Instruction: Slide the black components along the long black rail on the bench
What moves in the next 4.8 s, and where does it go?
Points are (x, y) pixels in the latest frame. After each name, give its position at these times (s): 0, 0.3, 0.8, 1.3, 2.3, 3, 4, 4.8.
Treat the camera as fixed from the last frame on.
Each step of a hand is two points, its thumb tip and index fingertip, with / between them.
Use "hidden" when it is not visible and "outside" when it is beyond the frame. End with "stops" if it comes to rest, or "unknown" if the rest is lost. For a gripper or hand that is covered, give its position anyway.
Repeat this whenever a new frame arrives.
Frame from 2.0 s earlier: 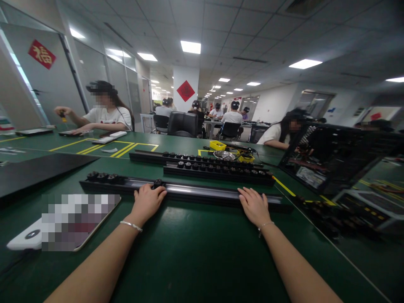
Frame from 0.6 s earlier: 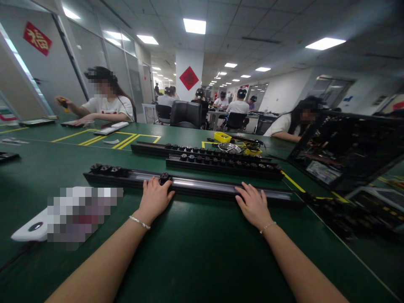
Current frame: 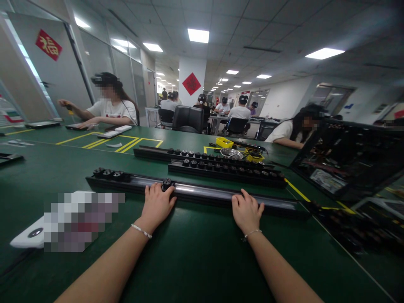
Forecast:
small black sliding component: (167, 184) (169, 185) (170, 185) (172, 185) (175, 186) (176, 186) (180, 186) (182, 186)
left hand: (174, 197)/(173, 188) (175, 198)/(175, 189) (175, 199)/(175, 189) (177, 201)/(178, 189) (177, 202)/(179, 188) (178, 202)/(180, 189) (180, 204)/(184, 189) (181, 205)/(186, 190)
right hand: (235, 196)/(232, 199) (233, 198)/(230, 199) (225, 203)/(224, 198) (226, 205)/(224, 198) stops

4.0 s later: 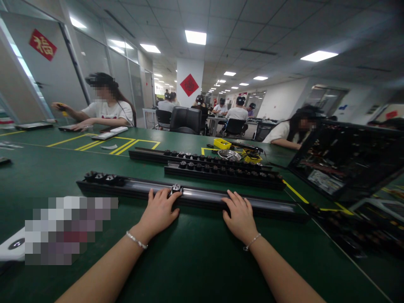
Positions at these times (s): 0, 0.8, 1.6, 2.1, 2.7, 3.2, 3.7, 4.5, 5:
small black sliding component: (176, 189) (178, 190) (179, 190) (179, 190) (181, 190) (182, 190) stops

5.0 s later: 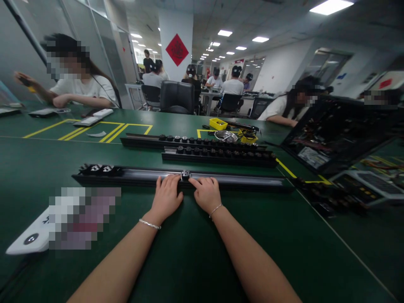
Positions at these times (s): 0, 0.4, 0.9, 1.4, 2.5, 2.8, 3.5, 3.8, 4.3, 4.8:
small black sliding component: (186, 175) (188, 176) (191, 176) (191, 177) (196, 176) (196, 176) (198, 177) (200, 177) (204, 177) (205, 177)
right hand: (197, 189)/(189, 180) (199, 191)/(191, 181) (202, 192)/(193, 182) (202, 191)/(194, 181) (209, 192)/(200, 181) (210, 192)/(200, 182) (213, 192)/(202, 182) (214, 192)/(204, 182) (219, 194)/(208, 183) (219, 192)/(208, 182)

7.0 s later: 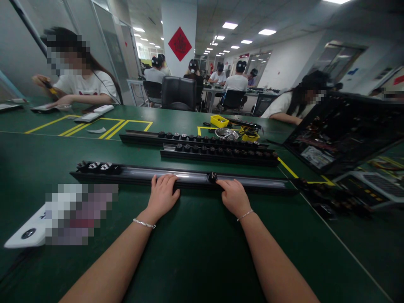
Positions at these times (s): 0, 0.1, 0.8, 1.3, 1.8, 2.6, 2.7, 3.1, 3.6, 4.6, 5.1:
small black sliding component: (212, 177) (212, 177) (214, 177) (215, 177) (217, 177) (219, 177) (220, 177) (223, 178) (225, 178) (233, 178) (235, 178)
right hand: (225, 191)/(216, 182) (225, 191)/(216, 183) (226, 190)/(217, 183) (227, 190)/(218, 184) (228, 188)/(220, 185) (230, 188)/(223, 185) (231, 188)/(224, 185) (232, 188)/(226, 185) (234, 186)/(228, 186) (229, 179)/(236, 172) (231, 180)/(236, 172)

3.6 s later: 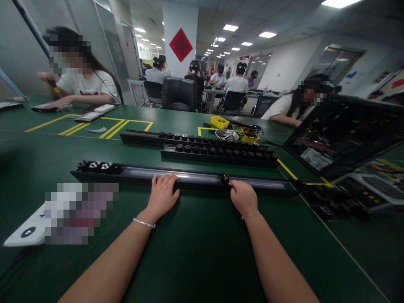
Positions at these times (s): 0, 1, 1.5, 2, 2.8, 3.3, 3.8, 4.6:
small black sliding component: (225, 178) (234, 179) (235, 179) (238, 179) (243, 179) (247, 180) (250, 180) (251, 180)
right hand: (234, 186)/(228, 186) (229, 180)/(236, 173) (231, 181)/(236, 173) (235, 181)/(239, 173) (240, 182)/(243, 174) (242, 182)/(246, 174) (245, 182)/(250, 173) (247, 182)/(251, 173)

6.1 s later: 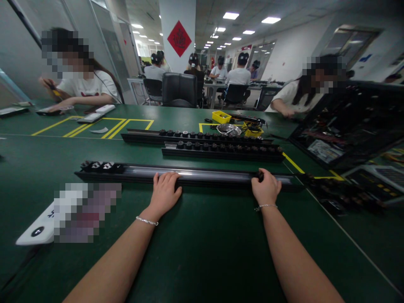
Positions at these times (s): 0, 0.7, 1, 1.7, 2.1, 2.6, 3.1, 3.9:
small black sliding component: (261, 176) (264, 176) (264, 176) (267, 176) (266, 176) (270, 176) (274, 177) (280, 178)
right hand: (256, 178)/(259, 170) (259, 179)/(262, 170) (260, 178)/(263, 169) (261, 178)/(266, 169) (261, 178)/(265, 170) (264, 178)/(268, 171) (268, 179)/(272, 171) (271, 179)/(279, 172)

